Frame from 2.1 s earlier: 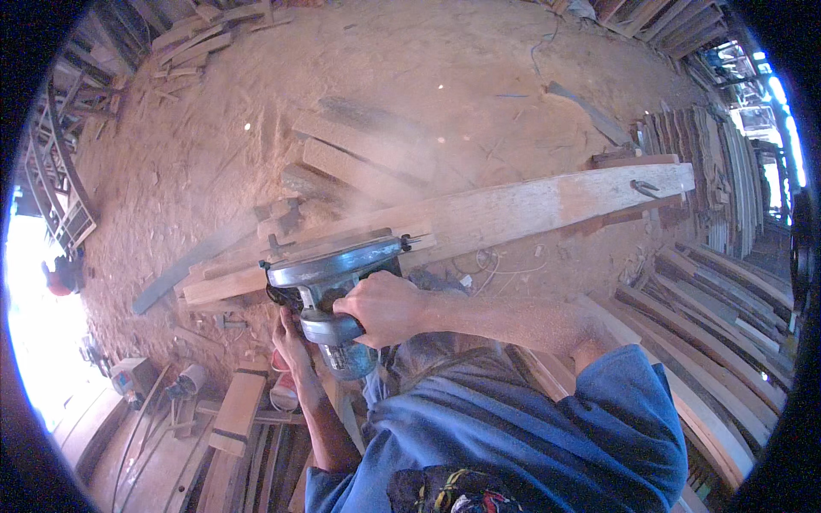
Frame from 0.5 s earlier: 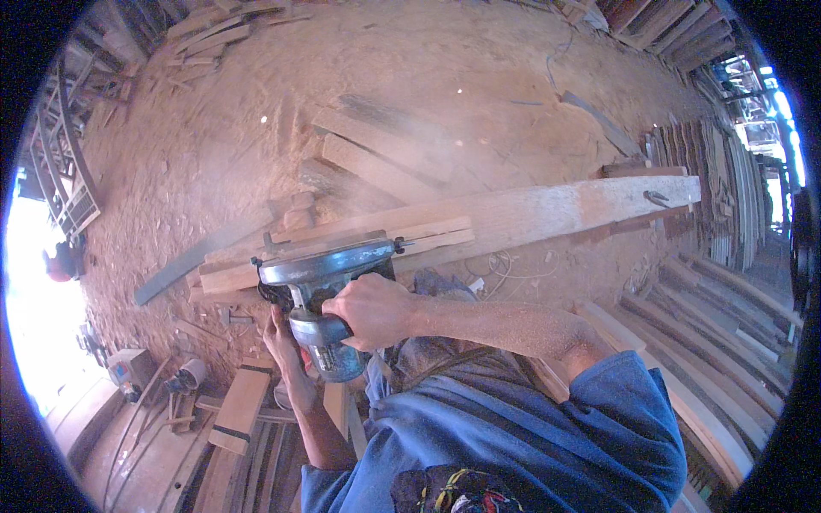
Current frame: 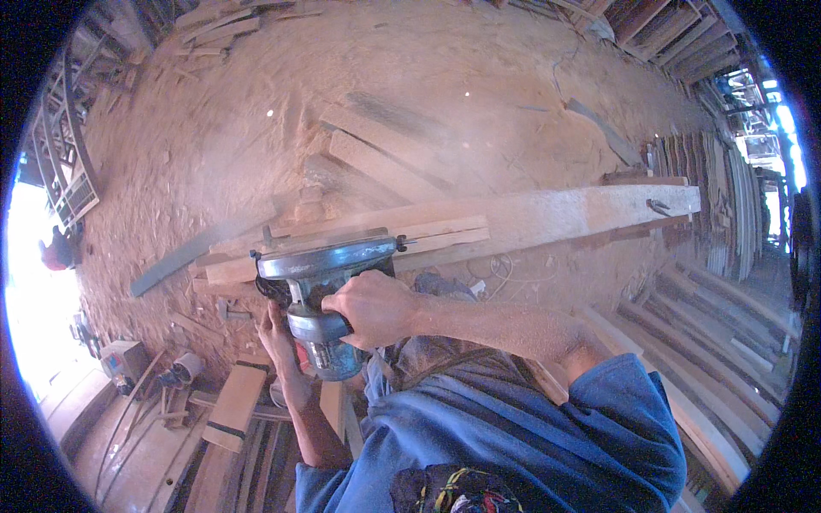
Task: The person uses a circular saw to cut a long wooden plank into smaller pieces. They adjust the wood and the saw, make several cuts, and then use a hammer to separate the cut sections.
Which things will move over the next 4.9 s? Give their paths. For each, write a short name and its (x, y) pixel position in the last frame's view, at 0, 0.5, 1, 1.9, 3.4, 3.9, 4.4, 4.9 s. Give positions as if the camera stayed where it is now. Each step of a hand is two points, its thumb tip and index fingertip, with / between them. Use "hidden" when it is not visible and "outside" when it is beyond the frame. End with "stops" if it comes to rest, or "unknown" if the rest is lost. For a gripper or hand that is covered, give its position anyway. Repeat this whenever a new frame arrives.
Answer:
silver and blue circular saw: (318, 290) (320, 288) (327, 290) (332, 284) (332, 284) (329, 285) (313, 281) (275, 344)
left hand: (267, 303)/(285, 304) (267, 302)/(288, 307) (275, 303)/(291, 304) (283, 294)/(292, 300) (282, 296)/(293, 301) (277, 297)/(285, 297) (259, 297)/(275, 297) (199, 363)/(215, 358)
right hand: (346, 338)/(339, 315) (351, 337)/(341, 317) (356, 338)/(342, 317) (360, 325)/(348, 306) (363, 326)/(345, 304) (354, 333)/(341, 308) (337, 330)/(329, 310) (345, 389)/(300, 368)

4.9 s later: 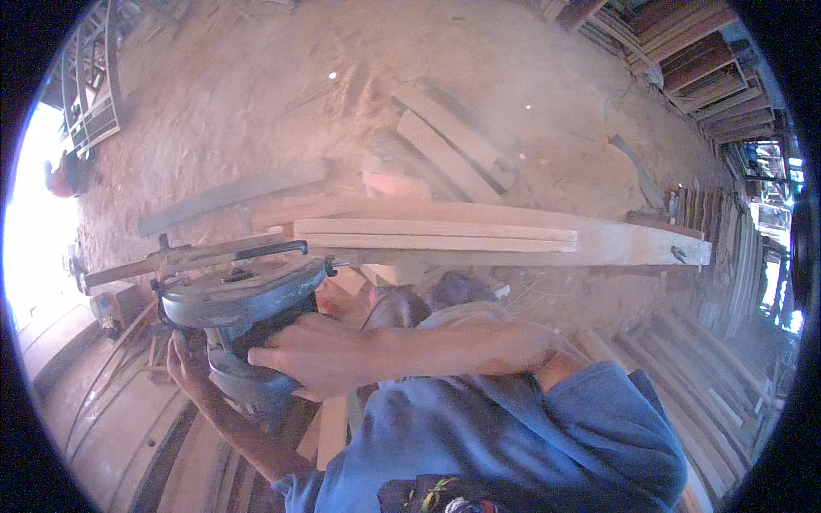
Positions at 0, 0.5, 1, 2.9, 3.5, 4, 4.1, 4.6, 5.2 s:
silver and blue circular saw: (244, 327) (565, 250) (666, 296) (666, 295) (635, 285) stops
short pale wooden plank: (434, 235) (434, 235) (461, 233) (534, 291) (590, 280) stops
left hand: (174, 333)/(189, 329) (469, 236)/(448, 222) (528, 248)/(531, 220) (473, 269)/(471, 240) (589, 280)/(566, 281) (590, 283)/(569, 288) stops
right hand: (299, 383)/(260, 358) (599, 324)/(601, 275) (666, 321)/(672, 319) (672, 324)/(681, 306) (660, 318)/(661, 300) (660, 317)/(663, 302) (662, 316)/(664, 303) stops

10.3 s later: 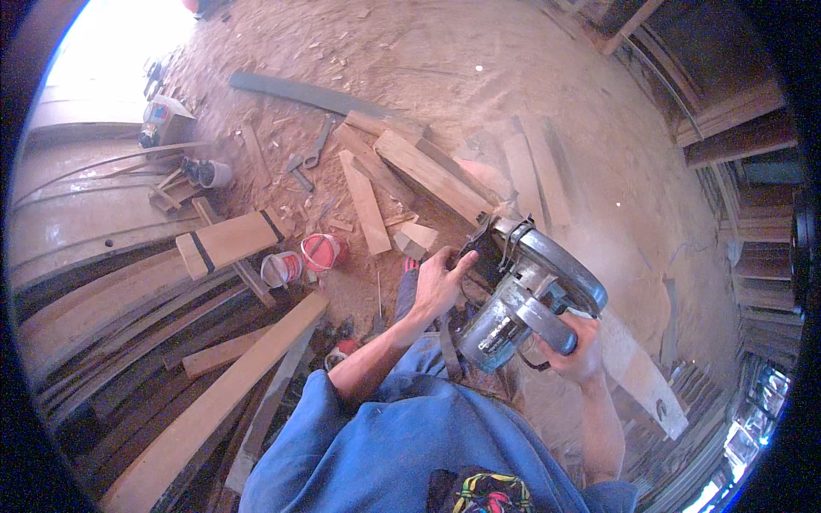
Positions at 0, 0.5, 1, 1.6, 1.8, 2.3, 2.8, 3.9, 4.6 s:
silver and blue circular saw: (529, 292) (529, 289) (526, 291) (524, 289) (523, 287) (523, 284) (521, 282) (519, 282) (508, 269)
left hand: (475, 254)/(460, 255) (470, 251)/(457, 255) (467, 251)/(455, 258) (464, 252)/(453, 257) (464, 251)/(452, 258) (462, 248)/(451, 253) (460, 246)/(450, 254) (453, 237)/(448, 250) (440, 224)/(442, 231)
right hand: (536, 346)/(548, 326) (536, 347)/(548, 325) (536, 348)/(546, 325) (534, 348)/(545, 329) (533, 353)/(542, 325) (532, 356)/(540, 324) (535, 351)/(542, 323) (525, 349)/(534, 319) (522, 339)/(530, 311)

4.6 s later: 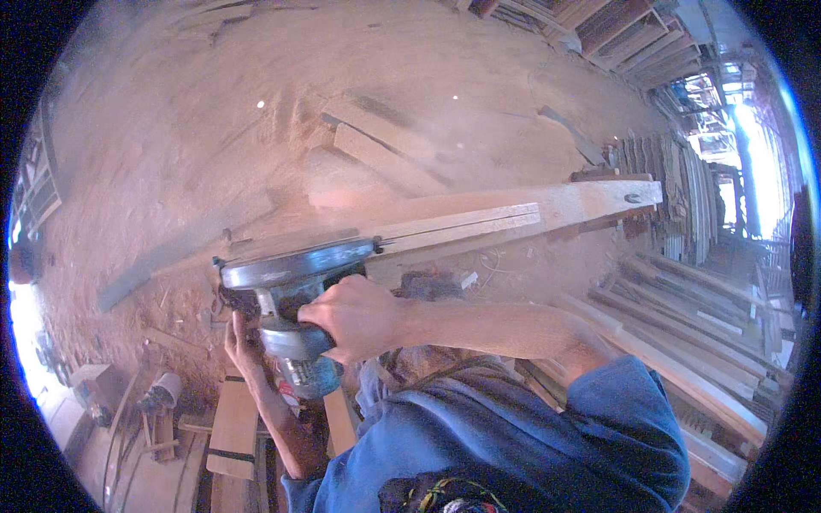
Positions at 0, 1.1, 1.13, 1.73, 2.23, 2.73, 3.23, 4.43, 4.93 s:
silver and blue circular saw: (293, 299) (475, 289) (506, 280) (597, 166) (559, 166) (565, 171) (568, 181) stops
dark metal pliers: (632, 198) (632, 198) (632, 198) (632, 198) (632, 198) (632, 198) (632, 198) (597, 196) (598, 189)
left hand: (232, 314)/(244, 313) (390, 356)/(360, 352) (424, 343)/(392, 341) (595, 202)/(572, 193) (581, 199)/(544, 190) (582, 197)/(553, 182) (590, 210)/(561, 192) (585, 176)/(582, 173) (586, 177)/(582, 175)
right hand: (334, 350)/(317, 324) (567, 322)/(543, 299) (588, 304)/(573, 276) (614, 184)/(610, 171) (580, 181)/(574, 169) (613, 162)/(609, 156) (645, 200)/(649, 202) (617, 194)/(598, 183) (617, 185)/(598, 180)

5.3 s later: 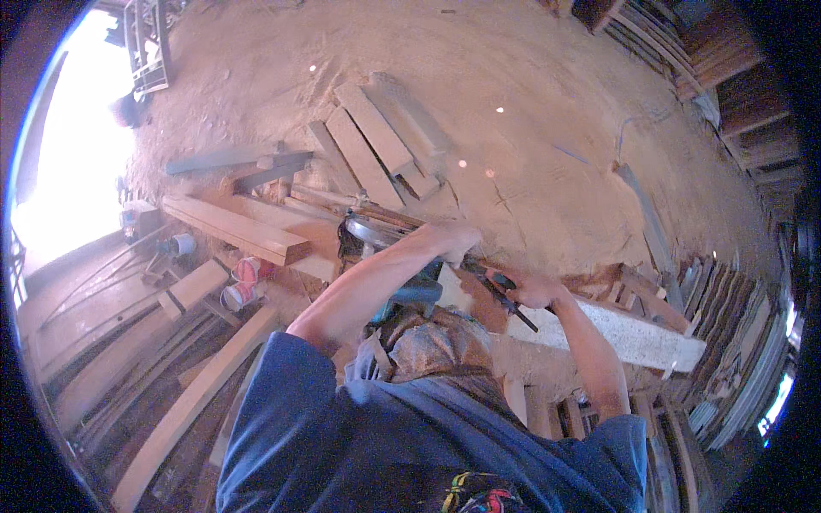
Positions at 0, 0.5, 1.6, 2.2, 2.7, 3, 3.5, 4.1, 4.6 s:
silver and blue circular saw: (391, 254) (391, 254) (391, 254) (391, 254) (391, 254) (391, 254) (393, 247) (352, 269) (333, 275)
dark metal pliers: (498, 287) (502, 289) (503, 282) (503, 279) (544, 296) (559, 315) (526, 328) (438, 355) (438, 355)
left hand: (452, 263)/(461, 256) (468, 252)/(473, 246) (469, 250)/(469, 245) (472, 256)/(475, 250) (455, 252)/(460, 236) (421, 269)/(407, 229) (344, 294)/(327, 262) (301, 257)/(295, 252) (286, 252)/(297, 257)
right hand: (503, 295)/(485, 270) (511, 293)/(492, 276) (511, 285)/(499, 279) (508, 280)/(507, 277) (546, 312)/(546, 294) (559, 324)/(561, 303) (408, 287)/(409, 264) (370, 309)/(374, 292) (332, 321)/(341, 303)

